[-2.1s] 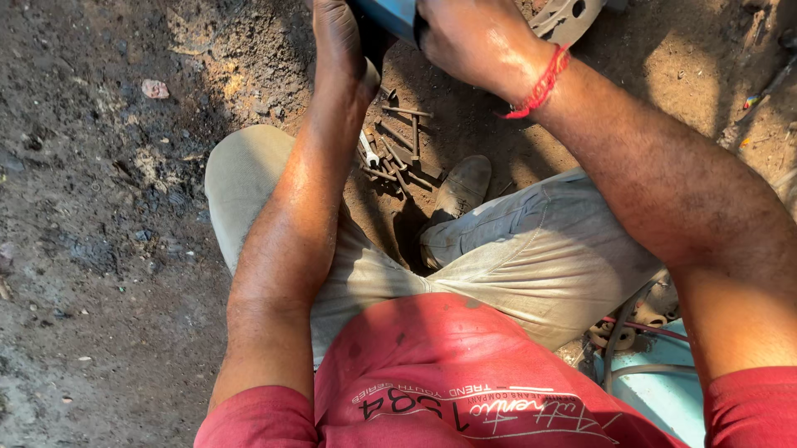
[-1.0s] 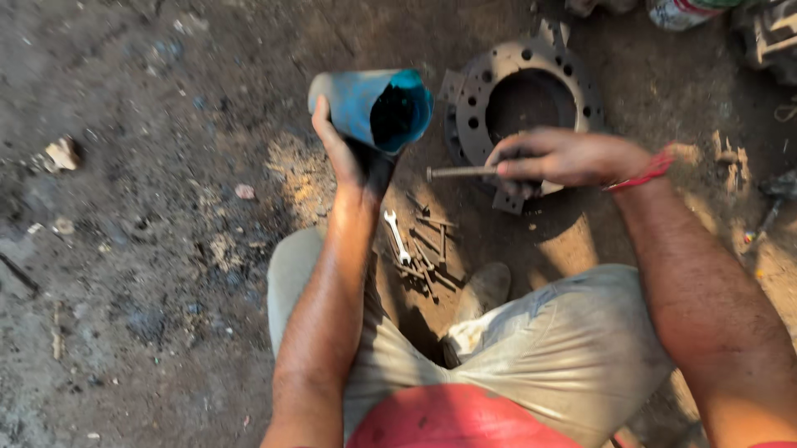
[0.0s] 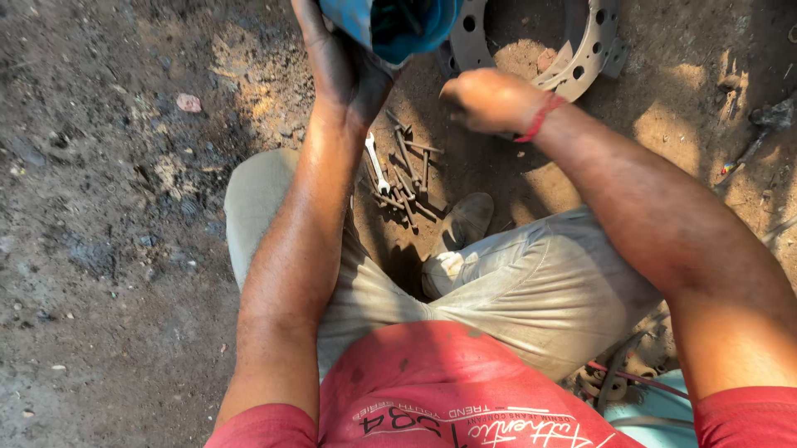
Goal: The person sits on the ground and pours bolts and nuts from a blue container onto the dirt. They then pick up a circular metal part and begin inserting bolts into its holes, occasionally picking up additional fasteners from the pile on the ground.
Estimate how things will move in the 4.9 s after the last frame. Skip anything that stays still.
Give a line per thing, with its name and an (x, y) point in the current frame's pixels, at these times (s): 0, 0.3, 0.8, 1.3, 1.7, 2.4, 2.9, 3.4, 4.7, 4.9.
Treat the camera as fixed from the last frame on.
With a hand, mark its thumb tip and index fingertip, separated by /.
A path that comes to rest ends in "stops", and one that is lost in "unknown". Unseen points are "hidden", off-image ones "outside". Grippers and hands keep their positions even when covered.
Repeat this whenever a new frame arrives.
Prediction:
blue plastic container: (389, 22) (391, 33) (389, 32) (391, 35) (389, 35) (398, 12) (442, 45) outside (447, 4) (457, 12)
left hand: (301, 1)/outside (320, 3)/outside (315, 2)/outside (318, 8)/outside (315, 7)/outside outside (372, 22)/outside outside (454, 31)/outside (472, 50)/outside
right hand: (454, 122)/(445, 99) (497, 52)/(492, 34) (501, 43)/(494, 11) (488, 55)/(476, 26) (485, 54)/(473, 25) (456, 71)/(471, 62) (462, 50)/(473, 37) (502, 30)/(508, 38) (501, 20)/outside (487, 37)/(444, 16)

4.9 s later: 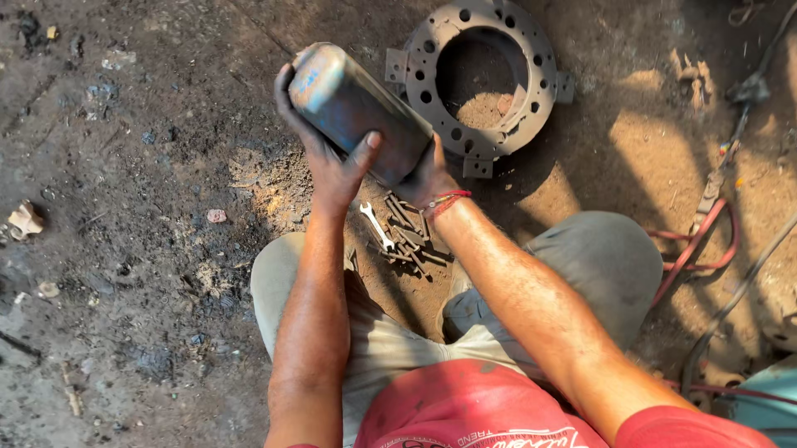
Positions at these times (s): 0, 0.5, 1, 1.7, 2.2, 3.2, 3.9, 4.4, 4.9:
blue plastic container: (361, 112) (344, 112) (344, 113) (344, 125) (340, 133) (346, 123) (336, 95) (333, 98) (320, 100)
left hand: (379, 134)/(281, 75) (377, 132)/(279, 70) (375, 132)/(280, 68) (354, 114)/(284, 85) (340, 115)/(277, 94) (302, 108)/(273, 103) (313, 84)/(287, 73) (305, 92)/(280, 86) (283, 93)/(273, 79)
right hand: (409, 112)/(370, 107) (400, 116)/(365, 117) (396, 131)/(368, 139) (393, 175)/(383, 192) (398, 186)/(394, 187) (398, 152)/(402, 150) (433, 111)/(434, 91) (385, 145)/(386, 118) (384, 160)/(382, 158)

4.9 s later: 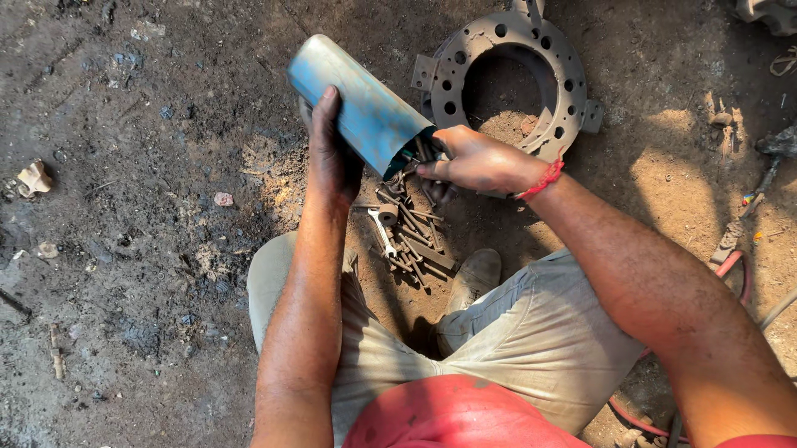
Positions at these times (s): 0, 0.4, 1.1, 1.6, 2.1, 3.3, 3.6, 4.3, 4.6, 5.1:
blue plastic container: (361, 106) (339, 107) (381, 124) (364, 135) (364, 136) (340, 109) (374, 108) (327, 107) (325, 109) (350, 112)
small bunch of bolts: (425, 157) (441, 172) hidden hidden hidden hidden hidden hidden hidden hidden
handful of bolts and nuts: hidden hidden hidden hidden hidden hidden hidden (409, 151) (408, 166) (421, 182)
left hand: (328, 96)/(317, 79) (291, 97)/(325, 77) (301, 101)/(347, 91) (288, 110)/(329, 93) (287, 113)/(329, 95) (275, 96)/(320, 71) (382, 151)/(295, 89) (291, 123)/(311, 87) (275, 118)/(309, 85) (310, 120)/(337, 94)
right hand: (416, 172)/(414, 169) (449, 192)/(449, 194) (436, 185)/(441, 163) (450, 157)/(450, 131) (442, 161)/(441, 135) (417, 119)/(402, 140) (424, 110)/(394, 116) (419, 122)/(408, 138) (421, 140)/(396, 153) (403, 161)/(406, 184)

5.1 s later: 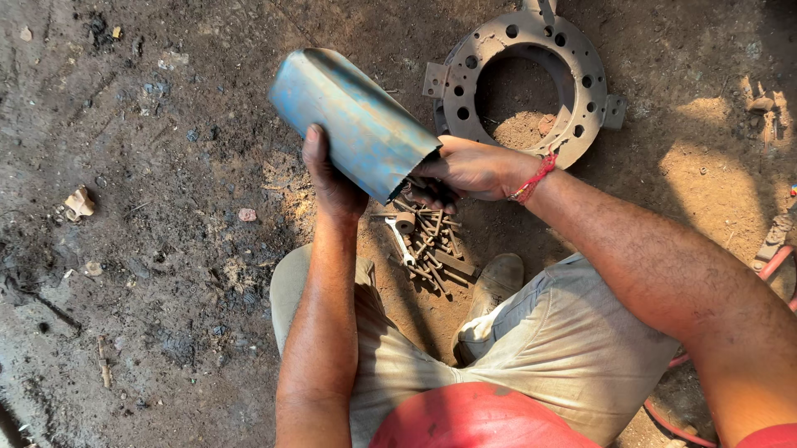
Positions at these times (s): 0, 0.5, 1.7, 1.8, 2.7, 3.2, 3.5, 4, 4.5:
blue plastic container: (354, 124) (319, 125) (324, 127) (324, 127) (339, 129) (346, 129) (353, 131) (364, 137) (395, 124)
handful of bolts and nuts: (426, 189) (425, 187) (405, 166) (405, 164) (413, 140) (421, 127) (424, 123) (430, 116) (423, 113)
left hand: (314, 136)/(341, 107) (263, 137)/(298, 98) (254, 123)/(301, 91) (256, 124)/(303, 91) (262, 123)/(306, 85) (275, 129)/(325, 92) (281, 124)/(332, 94) (287, 126)/(342, 103) (306, 122)/(331, 110)
right hand: (407, 169)/(412, 191) (416, 179)/(427, 204) (409, 180)/(391, 173) (411, 178)/(393, 169) (408, 167)/(404, 157) (402, 145)/(407, 138) (397, 144)/(410, 140) (416, 134)/(443, 131) (421, 105)/(424, 112)

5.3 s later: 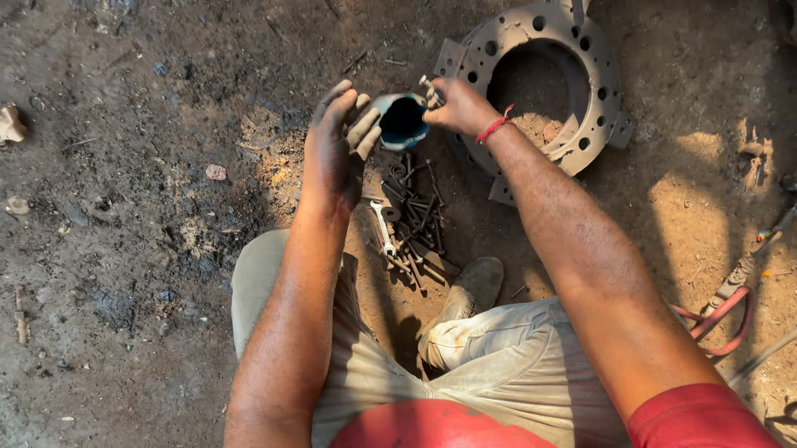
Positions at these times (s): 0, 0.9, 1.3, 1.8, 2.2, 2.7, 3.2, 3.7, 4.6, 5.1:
blue plastic container: (400, 121) (407, 95) stops
handful of bolts and nuts: (431, 95) (456, 90) (497, 125) (553, 177) (546, 182) (518, 179) (498, 174) (513, 177) hidden hidden
left hand: (345, 95)/(347, 80) (374, 102)/(373, 94) (477, 102)/(489, 105) (547, 140)/(567, 152) (533, 158)/(553, 155) (513, 151)/(519, 146) (488, 140)/(495, 137) (500, 164)/(514, 145) (496, 144)/(505, 132) (496, 144)/(499, 138)
right hand: (426, 119)/(427, 101) (467, 71)/(436, 79) (498, 136)/(482, 122) (566, 180)/(550, 168) (556, 191)/(544, 174) (538, 176)/(513, 171) (511, 170)/(495, 164) (517, 184)/(502, 176) (505, 228)/(501, 219) (492, 253)/(483, 243)

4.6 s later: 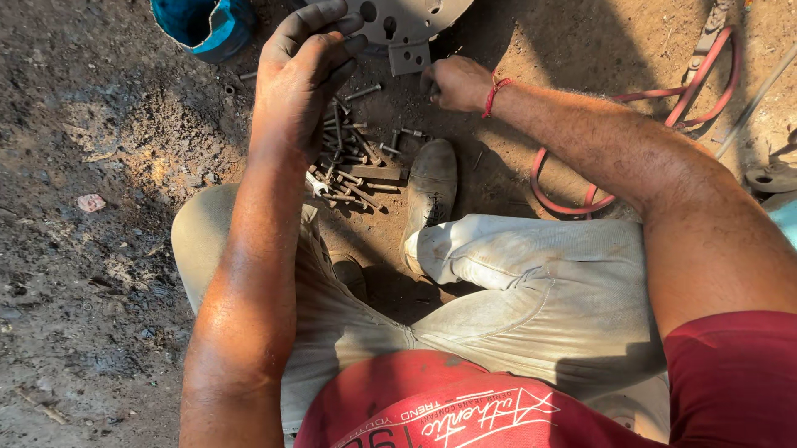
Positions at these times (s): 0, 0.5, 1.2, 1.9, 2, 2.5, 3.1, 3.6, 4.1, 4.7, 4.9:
metal ring plate with holes and tabs: (392, 15) (392, 15) (392, 15) (392, 15) (392, 15) (392, 15) (392, 15) outside outside stops
left hand: (331, 36)/(339, 6) (337, 31)/(340, 16) (325, 29)/(335, 6) (284, 29)/(291, 12) (289, 29)/(295, 12) (293, 35)/(299, 19) (312, 36)/(320, 23) (313, 37)/(319, 26) (300, 28)/(306, 14) (267, 46)/(274, 26) (266, 47)/(273, 27)
right hand: (437, 101)/(430, 91) (434, 138)/(422, 131) (415, 134)/(408, 128) (389, 147)/(390, 143) (388, 149)/(388, 144) (427, 74)/(421, 80) (416, 69)/(428, 58) outside (410, 42)/(408, 35) (411, 42)/(401, 37) (415, 38)/(404, 36)

